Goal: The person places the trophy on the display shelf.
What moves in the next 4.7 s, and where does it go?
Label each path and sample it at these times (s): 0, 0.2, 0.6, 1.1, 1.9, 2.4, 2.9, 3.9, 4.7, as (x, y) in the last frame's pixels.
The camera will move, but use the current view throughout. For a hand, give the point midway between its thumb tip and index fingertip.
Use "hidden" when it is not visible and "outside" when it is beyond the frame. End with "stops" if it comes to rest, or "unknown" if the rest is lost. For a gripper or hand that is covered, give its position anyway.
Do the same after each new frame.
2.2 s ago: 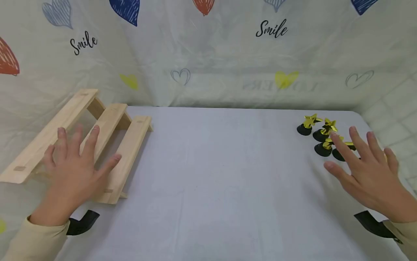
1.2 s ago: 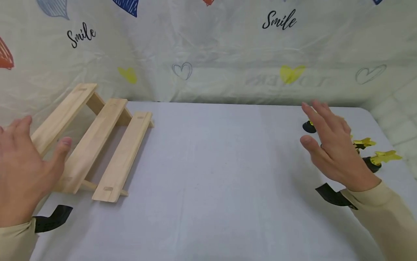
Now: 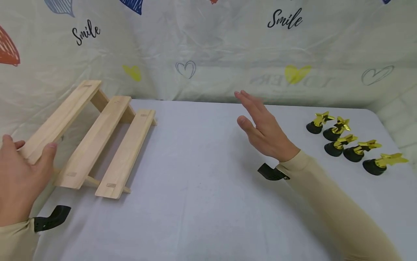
three-tier wooden display shelf: (100, 136) (102, 135) (109, 132) (122, 130) (131, 128) (136, 126) (143, 121) (156, 118) (175, 116)
left hand: (35, 142) (39, 139) (53, 136) (67, 125) (83, 117) (87, 110) (91, 126) (107, 129) (127, 126)
right hand: (242, 105) (232, 102) (213, 100) (189, 97) (176, 93) (179, 94) (189, 94) (207, 96) (228, 102)

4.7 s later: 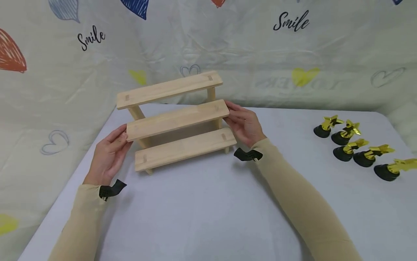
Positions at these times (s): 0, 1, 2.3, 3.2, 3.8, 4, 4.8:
three-tier wooden display shelf: (179, 120) (208, 124) (243, 144) (246, 148) stops
left hand: (132, 130) (159, 130) (186, 144) (188, 146) (188, 146) (188, 144) (195, 143)
right hand: (233, 105) (266, 118) (312, 146) (317, 151) (317, 149) (324, 146) (370, 133)

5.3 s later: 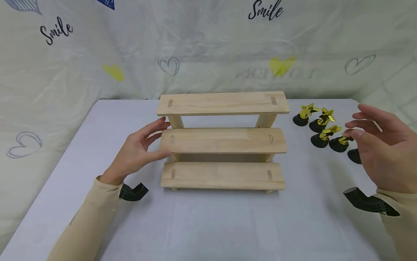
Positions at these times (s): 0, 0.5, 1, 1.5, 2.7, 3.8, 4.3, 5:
right hand: (364, 118) (375, 117) (401, 112) (391, 114) (389, 138) (366, 151) (365, 150) (373, 147)

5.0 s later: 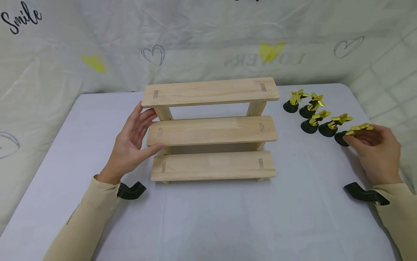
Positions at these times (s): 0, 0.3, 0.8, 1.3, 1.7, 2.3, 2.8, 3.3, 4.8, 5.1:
gold star trophy with black base: (351, 134) (351, 134) (357, 134) (356, 133) (357, 133) (359, 123) (359, 116) (322, 130) (233, 161) (216, 164)
right hand: (361, 131) (362, 129) (369, 130) (372, 128) (373, 128) (376, 115) (377, 108) (341, 125) (245, 159) (227, 161)

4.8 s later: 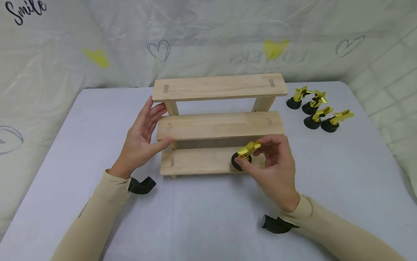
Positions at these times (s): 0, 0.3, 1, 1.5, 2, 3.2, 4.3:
gold star trophy with black base: (246, 155) (229, 157) (205, 153) (193, 154) (184, 157) stops
right hand: (255, 153) (238, 155) (213, 151) (199, 151) (189, 153) (187, 154) (230, 143)

